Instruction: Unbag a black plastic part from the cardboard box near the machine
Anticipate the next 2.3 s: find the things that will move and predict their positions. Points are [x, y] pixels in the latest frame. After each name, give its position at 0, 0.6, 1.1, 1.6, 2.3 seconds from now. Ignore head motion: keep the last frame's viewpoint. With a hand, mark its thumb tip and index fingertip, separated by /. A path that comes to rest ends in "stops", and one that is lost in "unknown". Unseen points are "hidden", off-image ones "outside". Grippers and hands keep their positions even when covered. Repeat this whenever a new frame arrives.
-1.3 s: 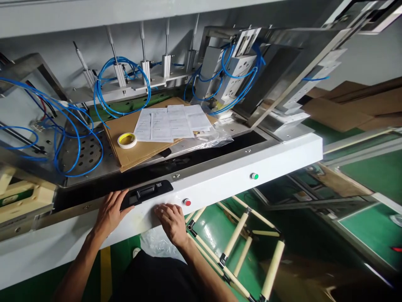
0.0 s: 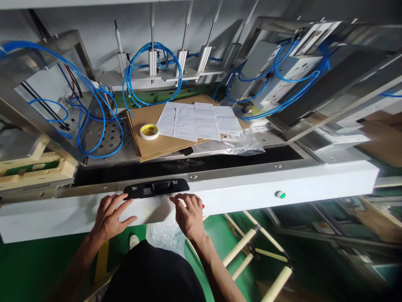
black plastic switch panel: [156, 188] [148, 188] [157, 188] [160, 191] [157, 189]
left hand: [131, 208]/[131, 201] [121, 188]/[120, 185] [149, 198]/[152, 184] [146, 199]/[152, 188] [149, 197]/[152, 182]
right hand: [179, 201]/[168, 194] [168, 183]/[165, 183] [168, 181]/[164, 181] [161, 199]/[151, 192] [153, 183]/[154, 178]

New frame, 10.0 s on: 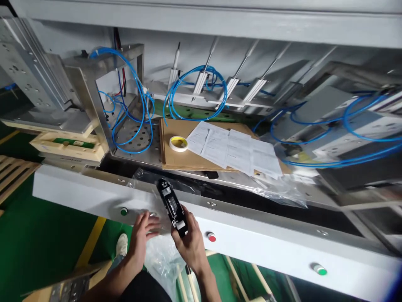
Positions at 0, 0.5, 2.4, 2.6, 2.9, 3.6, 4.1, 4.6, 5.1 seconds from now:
black plastic switch panel: [172, 207] [162, 205] [78, 139] [72, 139] [72, 139] [72, 139] [72, 139] hidden hidden
left hand: [147, 209]/[151, 212] [126, 215]/[133, 215] [83, 147]/[88, 137] [80, 149]/[86, 138] [107, 216]/[115, 205] [122, 236]/[125, 223] [132, 227]/[133, 215] [129, 229]/[128, 218] [132, 204]/[132, 198]
right hand: [176, 223]/[180, 203] [165, 224]/[169, 202] [104, 222]/[101, 213] unknown

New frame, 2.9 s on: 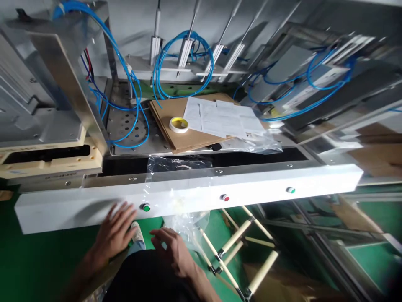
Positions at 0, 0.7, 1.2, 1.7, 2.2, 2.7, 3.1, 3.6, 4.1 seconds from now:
clear plastic bag: [179, 185] [179, 185] [179, 185] [179, 185] [179, 185] [179, 185] [179, 185] [189, 181] [189, 186]
left hand: [132, 224]/[138, 211] [150, 234]/[153, 222] [159, 222]/[156, 211] [162, 227]/[157, 218] [155, 202]/[152, 197] [158, 204]/[156, 197] [157, 204]/[155, 197] [151, 208]/[152, 202] [149, 216]/[148, 206]
right hand: [154, 236]/[148, 234] [295, 207]/[304, 203] unknown

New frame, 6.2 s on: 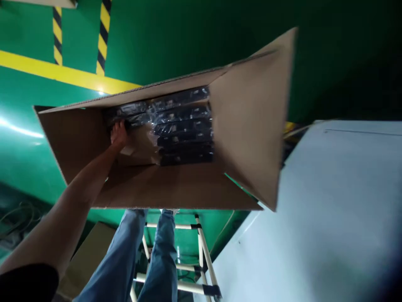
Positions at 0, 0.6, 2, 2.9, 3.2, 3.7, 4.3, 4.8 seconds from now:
black plastic part in clear bag: [129, 122] [127, 133] outside outside outside outside outside outside
left hand: [132, 133]/[125, 123] [128, 149]/[122, 133] outside/[157, 295] outside outside outside outside outside
right hand: [163, 217]/[170, 209] [176, 273]/[176, 259] outside/[171, 294] outside outside outside outside outside

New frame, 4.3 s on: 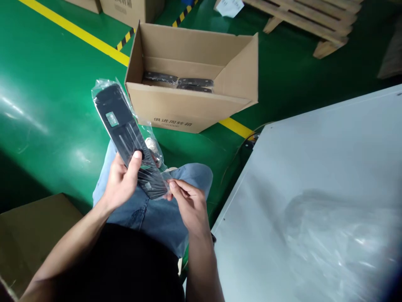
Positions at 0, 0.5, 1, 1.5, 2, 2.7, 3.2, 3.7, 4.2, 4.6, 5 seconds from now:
black plastic part in clear bag: [130, 141] [138, 157] [159, 181] [155, 196] [161, 200] [168, 199] [150, 163] [149, 174] [171, 185] [179, 192] [167, 201]
left hand: [142, 148]/[147, 153] [140, 147]/[148, 157] [163, 177]/[164, 178] [158, 185]/[159, 190] [160, 187]/[166, 192] [175, 183]/[175, 188] [153, 146]/[155, 157] [153, 152]/[164, 167] [170, 185]/[168, 163] [176, 187]/[181, 171] [165, 170]/[166, 176]
right hand: [170, 180]/[163, 181] [167, 190]/[161, 192] [180, 164]/[186, 150] [206, 161]/[195, 156] [219, 160]/[202, 163] [231, 163]/[214, 160] [159, 194]/[155, 186] [179, 199]/[182, 172] [187, 182]/[185, 165] [187, 185]/[185, 167] [204, 196]/[197, 178]

